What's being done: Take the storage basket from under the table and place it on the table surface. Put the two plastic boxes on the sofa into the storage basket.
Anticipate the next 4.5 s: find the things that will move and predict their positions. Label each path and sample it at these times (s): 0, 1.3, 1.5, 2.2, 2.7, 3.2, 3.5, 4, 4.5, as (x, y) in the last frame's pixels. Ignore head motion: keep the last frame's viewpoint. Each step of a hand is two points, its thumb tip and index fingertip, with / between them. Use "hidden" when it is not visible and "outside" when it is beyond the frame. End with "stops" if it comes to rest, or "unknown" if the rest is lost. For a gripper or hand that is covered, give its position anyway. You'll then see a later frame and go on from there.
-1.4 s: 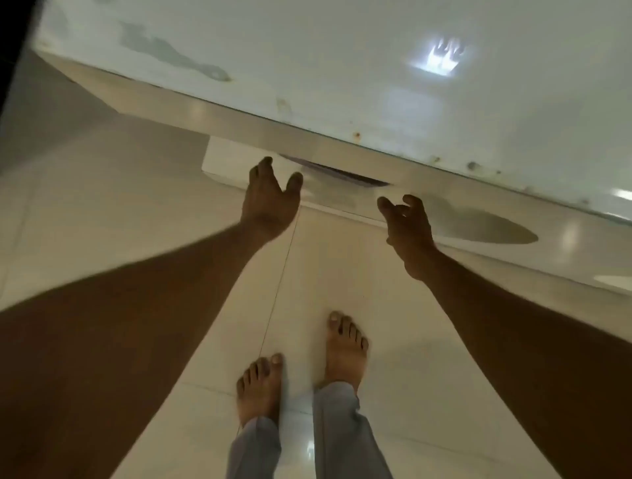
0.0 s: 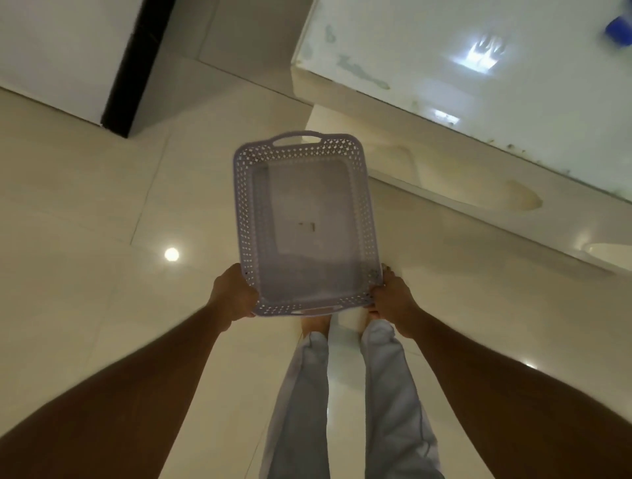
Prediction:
gray perforated storage basket: (306, 225) outside outside outside stops
left hand: (264, 292)/(259, 275) outside outside outside outside unknown
right hand: (372, 288)/(374, 273) (584, 25)/(562, 26) (568, 20)/(553, 27) (588, 48)/(584, 65) outside unknown

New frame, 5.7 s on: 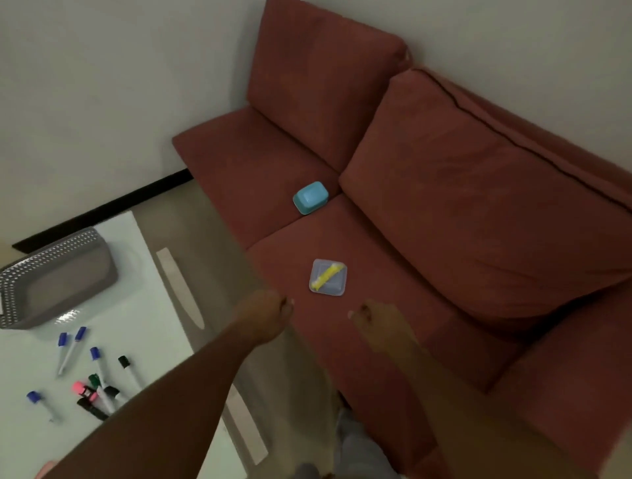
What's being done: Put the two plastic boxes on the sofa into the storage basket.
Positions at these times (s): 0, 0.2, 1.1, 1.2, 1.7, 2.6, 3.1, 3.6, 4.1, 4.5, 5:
blue plastic box with white lid: (311, 198) (311, 198) (311, 198) (311, 198) (316, 199) (313, 226) (204, 223) (73, 251) (73, 269) (90, 273) (86, 272)
clear plastic box with yellow handle: (328, 278) (328, 278) (329, 275) (329, 272) (340, 260) (333, 254) (249, 200) (100, 208) (65, 245) (81, 256) (83, 259)
left hand: (292, 298)/(280, 314) (292, 257)/(280, 272) (316, 202)/(312, 194) (315, 202)/(310, 187) (320, 207)/(304, 192) (311, 227)/(313, 231) (204, 219)/(208, 227) (67, 245)/(77, 257) (70, 263)/(75, 279) (90, 268)/(92, 280) (88, 269)/(66, 291)
right hand: (351, 312)/(360, 324) (342, 267)/(345, 278) (322, 267)/(324, 283) (322, 266)/(323, 277) (332, 252)/(349, 266) (329, 244)/(342, 254) (244, 195)/(251, 191) (92, 208)/(94, 200) (58, 246)/(60, 240) (86, 245)/(83, 246) (92, 252)/(65, 263)

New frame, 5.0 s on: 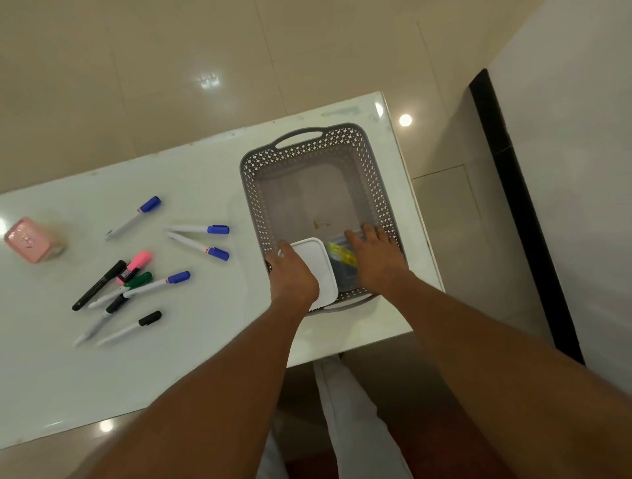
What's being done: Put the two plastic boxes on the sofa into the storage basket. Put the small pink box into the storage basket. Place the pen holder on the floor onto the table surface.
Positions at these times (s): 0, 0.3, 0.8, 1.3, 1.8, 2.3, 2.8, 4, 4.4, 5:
small pink box: (32, 240) (32, 240) (32, 240) (32, 240) (30, 246) (252, 214) (325, 208) (182, 305) hidden hidden
left hand: (311, 281)/(283, 243) (318, 280)/(283, 240) (174, 296)/(165, 281) outside/(8, 275) outside/(45, 260) (210, 229)/(218, 230) (320, 231)/(324, 220) outside outside outside
right hand: (357, 273)/(349, 227) (368, 277)/(354, 228) (241, 272)/(234, 242) (31, 270)/(46, 235) (14, 269)/(51, 238) (253, 244)/(258, 199) (331, 226)/(328, 191) (71, 346)/(69, 322) outside outside

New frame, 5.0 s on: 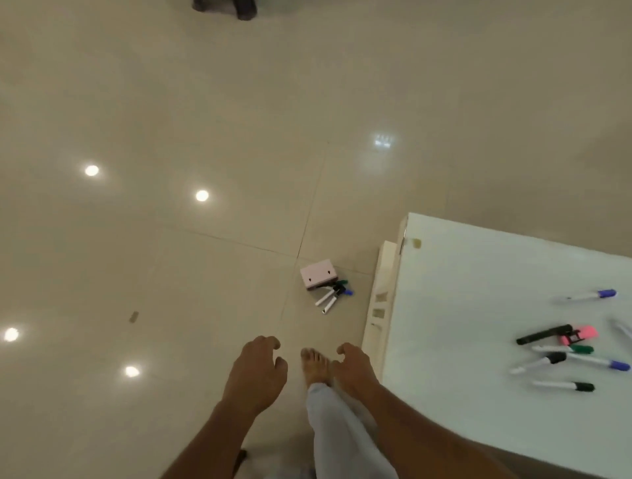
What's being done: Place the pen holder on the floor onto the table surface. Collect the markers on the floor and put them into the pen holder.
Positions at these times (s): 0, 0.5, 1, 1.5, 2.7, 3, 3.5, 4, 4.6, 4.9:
pink pen holder with compartments: (319, 275) (319, 275) (326, 271) (296, 265) (479, 366) stops
thin dark pen with green cap: (334, 284) (334, 284) (334, 284) (334, 284) (334, 284) (334, 284) (334, 284) (339, 280) (320, 279) (326, 248)
white marker with blue cap: (342, 290) (342, 290) (342, 290) (342, 290) (342, 290) (342, 290) (342, 290) (344, 290) (328, 286) (333, 263)
white marker with black cap: (327, 295) (327, 295) (327, 295) (327, 295) (327, 295) (327, 295) (327, 295) (331, 294) (324, 293) (329, 271)
white marker with black cap: (332, 301) (332, 301) (332, 301) (332, 301) (332, 301) (332, 301) (332, 301) (336, 296) (318, 298) (319, 274)
left hand: (279, 354)/(278, 340) (317, 267)/(319, 265) (319, 271)/(332, 263) (304, 256)/(297, 246) (464, 364)/(459, 346) (419, 338)/(421, 335) (311, 274)/(315, 276) (325, 288)/(332, 284) (313, 288)/(315, 287) (311, 262)/(315, 262)
right hand: (330, 357)/(339, 350) (339, 294)/(344, 291) (308, 283)/(313, 289) (299, 266)/(300, 265) (483, 371)/(496, 375) (442, 379)/(453, 390) (318, 293)/(322, 294) (327, 291)/(336, 298) (319, 290)/(322, 288) (324, 265)/(325, 263)

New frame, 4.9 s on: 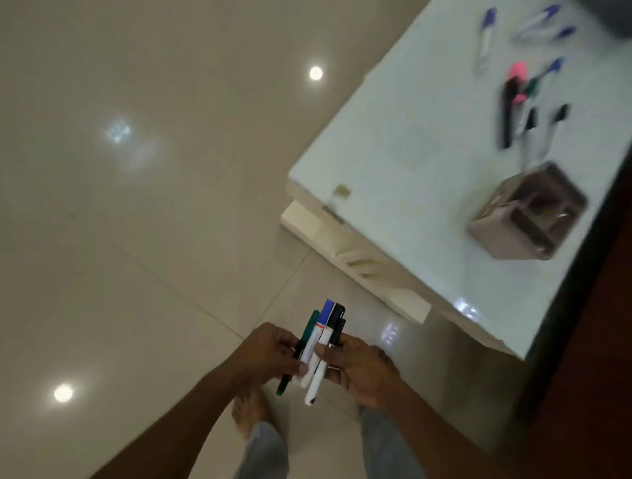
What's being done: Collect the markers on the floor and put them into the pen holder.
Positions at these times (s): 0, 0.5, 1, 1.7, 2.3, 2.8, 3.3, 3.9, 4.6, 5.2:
thin dark pen with green cap: (299, 351) (450, 141) (506, 89) (532, 78) (532, 78) (532, 78) (532, 78) (532, 78) (532, 78) (478, 105)
white marker with blue cap: (318, 335) (448, 159) (480, 132) (488, 126) (488, 126) (488, 126) (488, 126) (488, 126) (488, 126) (471, 135)
white marker with black cap: (324, 344) (436, 191) (462, 156) (456, 146) (485, 151) (481, 158) outside (580, 224) (592, 228) (592, 228)
white marker with black cap: (324, 363) (425, 213) (445, 174) (450, 172) (460, 169) (464, 170) outside (584, 246) (591, 242) (591, 242)
left hand: (302, 374)/(299, 362) (409, 198)/(408, 191) (444, 149)/(435, 143) (434, 123)/(442, 120) (479, 153)/(473, 160) (466, 168)/(480, 172) outside (572, 224)/(580, 232) (558, 225)/(585, 233) (442, 131)/(446, 118)
right hand: (313, 350)/(305, 341) (433, 185)/(418, 182) (453, 163)/(446, 168) (427, 157)/(435, 187) (458, 167)/(448, 174) (458, 167)/(449, 168) (614, 196)/outside (557, 249)/(577, 255) (533, 260)/(555, 273) (449, 135)/(449, 149)

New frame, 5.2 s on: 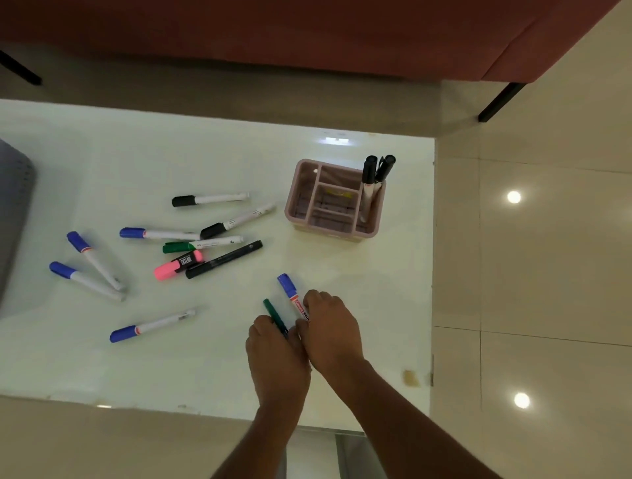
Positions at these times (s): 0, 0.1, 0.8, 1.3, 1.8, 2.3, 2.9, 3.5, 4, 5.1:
thin dark pen with green cap: (276, 318) (278, 312) (365, 207) (368, 200) stops
white marker with blue cap: (294, 297) (293, 295) (380, 183) (371, 184) stops
all-black marker: (224, 259) (224, 259) (224, 259) (224, 259) (224, 259) (228, 259) (390, 190) (373, 219) stops
white marker with black cap: (237, 221) (237, 221) (237, 221) (237, 221) (237, 221) (237, 221) (237, 221) (237, 221) (237, 221) (216, 233)
white marker with blue cap: (159, 234) (159, 234) (159, 234) (159, 234) (159, 234) (159, 234) (159, 234) (159, 234) (159, 234) (105, 207)
left hand: (296, 322)/(280, 325) (289, 320)/(282, 324) (360, 216)/(364, 203) (356, 226)/(351, 214) (217, 271)/(223, 274) (205, 275)/(221, 273) (349, 219)/(354, 190) (318, 251)/(320, 229) (171, 262)/(180, 256) (100, 205)/(93, 195)
right hand: (296, 313)/(303, 301) (297, 311)/(303, 300) (379, 207)/(375, 191) (388, 226)/(386, 212) (242, 259)/(236, 242) (236, 267)/(232, 263) (385, 205)/(384, 190) (351, 261)/(346, 251) (227, 237)/(213, 210) (203, 242)/(199, 224)

